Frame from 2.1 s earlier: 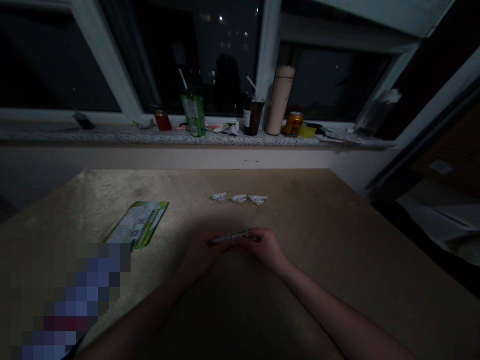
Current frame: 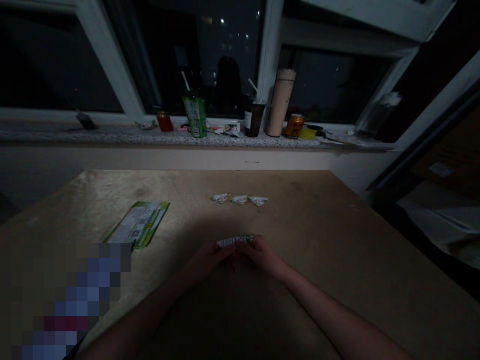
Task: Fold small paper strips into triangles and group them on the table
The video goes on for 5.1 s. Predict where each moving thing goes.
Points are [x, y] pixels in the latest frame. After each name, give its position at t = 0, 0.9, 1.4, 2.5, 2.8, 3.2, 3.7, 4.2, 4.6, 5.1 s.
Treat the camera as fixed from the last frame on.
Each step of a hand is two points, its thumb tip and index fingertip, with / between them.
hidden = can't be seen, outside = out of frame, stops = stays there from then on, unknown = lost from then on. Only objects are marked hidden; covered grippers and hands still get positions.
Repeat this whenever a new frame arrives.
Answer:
small printed paper strip folded into a triangle: [235, 241] [237, 237] [237, 238] [234, 241] [234, 252] [233, 254] [231, 241] [234, 234] [235, 236] [234, 241]
left hand: [236, 246]/[234, 266] [225, 234]/[226, 260] [225, 233]/[224, 261] [233, 245]/[230, 259] [238, 257]/[235, 267] [238, 255]/[233, 271] [235, 245]/[233, 252] [221, 232]/[230, 238] [227, 235]/[234, 233] [231, 243]/[234, 228]
right hand: [236, 242]/[243, 260] [242, 238]/[245, 254] [242, 239]/[248, 252] [244, 237]/[249, 249] [237, 245]/[244, 257] [236, 247]/[242, 259] [245, 230]/[246, 247] [246, 228]/[240, 235] [244, 234]/[235, 226] [239, 242]/[230, 234]

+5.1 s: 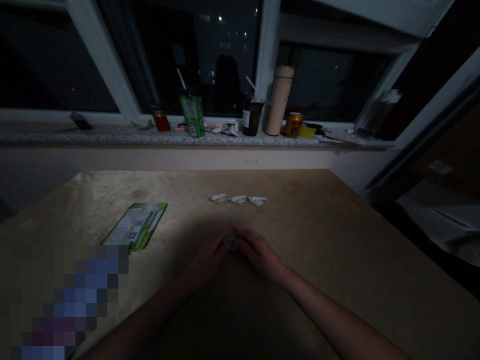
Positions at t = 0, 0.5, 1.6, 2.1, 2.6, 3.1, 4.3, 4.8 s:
small printed paper strip folded into a triangle: [233, 242] [233, 234] [234, 235] [233, 235] [233, 235] [234, 234] [242, 221] [246, 210]
left hand: [230, 244]/[232, 228] [221, 229]/[232, 238] [221, 228]/[232, 235] [222, 229]/[230, 236] [222, 230]/[230, 236] [223, 230]/[230, 234] [234, 216]/[236, 221] [239, 205]/[239, 209]
right hand: [237, 243]/[229, 234] [243, 231]/[240, 242] [249, 224]/[242, 244] [247, 226]/[238, 235] [244, 229]/[239, 233] [247, 226]/[245, 236] [253, 215]/[251, 220] [255, 205]/[254, 209]

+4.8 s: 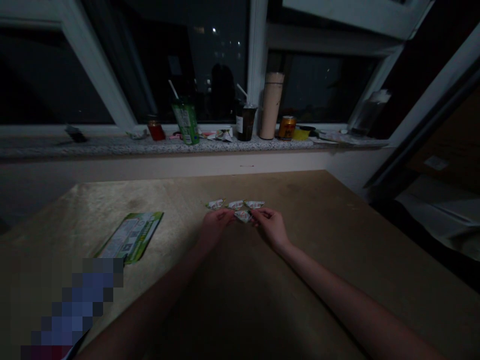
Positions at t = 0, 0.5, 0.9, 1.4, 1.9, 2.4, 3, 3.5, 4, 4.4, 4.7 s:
left hand: [236, 211]/[237, 215] [238, 208]/[240, 211] [237, 208]/[238, 211] [236, 208]/[236, 210] [229, 203]/[227, 201] [206, 216]/[207, 214] [146, 236]/[149, 228] [147, 259]/[135, 238] [146, 267]/[135, 242] [146, 268]/[139, 245] [135, 253]/[143, 253]
right hand: [252, 211]/[252, 214] [254, 206]/[253, 211] [251, 207]/[252, 211] [251, 206]/[252, 209] [262, 202]/[258, 206] [235, 216]/[233, 220] [202, 232]/[199, 234] [163, 250]/[155, 239] [151, 266]/[141, 240] [149, 271]/[146, 241] [151, 250]/[146, 249]

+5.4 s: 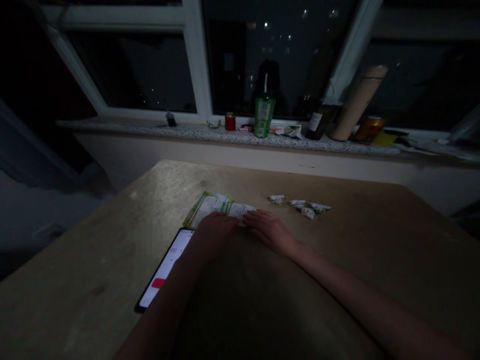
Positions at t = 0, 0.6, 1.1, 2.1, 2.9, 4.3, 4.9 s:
green and white printed paper sheet: [240, 215] [277, 225] [295, 234] [317, 267] [314, 266] [311, 254] [310, 253]
left hand: [232, 226]/[240, 226] [262, 245]/[270, 237] [275, 254]/[282, 248] [298, 294]/[306, 259] [301, 297]/[306, 260] [295, 277]/[295, 240] [302, 295]/[308, 264]
right hand: [251, 231]/[242, 225] [285, 246]/[274, 237] [305, 257]/[292, 246] [330, 309]/[312, 277] [328, 301]/[311, 273] [315, 249]/[310, 254] [314, 247]/[307, 234]

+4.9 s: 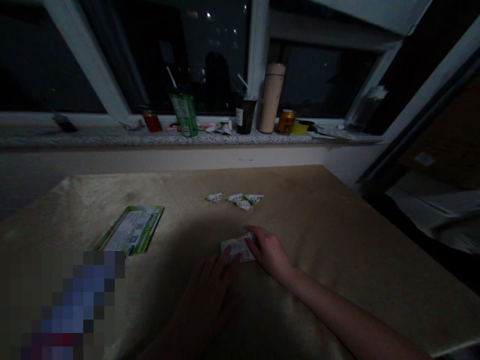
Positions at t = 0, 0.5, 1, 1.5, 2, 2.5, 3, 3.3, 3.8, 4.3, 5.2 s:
right hand: [250, 240]/[244, 229] [251, 240]/[244, 231] [251, 242]/[244, 228] [250, 242]/[242, 238] [249, 244]/[243, 246] [249, 245]/[244, 247] [252, 248]/[248, 243] [253, 262]/[251, 245] stops

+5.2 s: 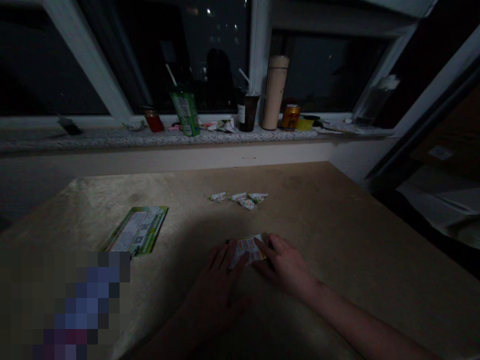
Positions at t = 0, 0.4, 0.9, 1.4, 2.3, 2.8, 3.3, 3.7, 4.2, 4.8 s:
left hand: [248, 298]/[249, 258] [248, 297]/[249, 257] [247, 299]/[247, 257] [254, 333]/[247, 270] [253, 321]/[247, 269] [257, 323]/[245, 269] [254, 319]/[245, 268] [249, 316]/[244, 268] [242, 316]/[237, 268] [238, 257]/[236, 253]
right hand: [257, 263]/[254, 243] [261, 287]/[248, 259] [258, 300]/[247, 261] [257, 295]/[248, 260] [256, 306]/[245, 267] [260, 293]/[251, 265] [261, 287]/[252, 266] [266, 283]/[257, 263] [271, 276]/[258, 265] [262, 269]/[251, 249]

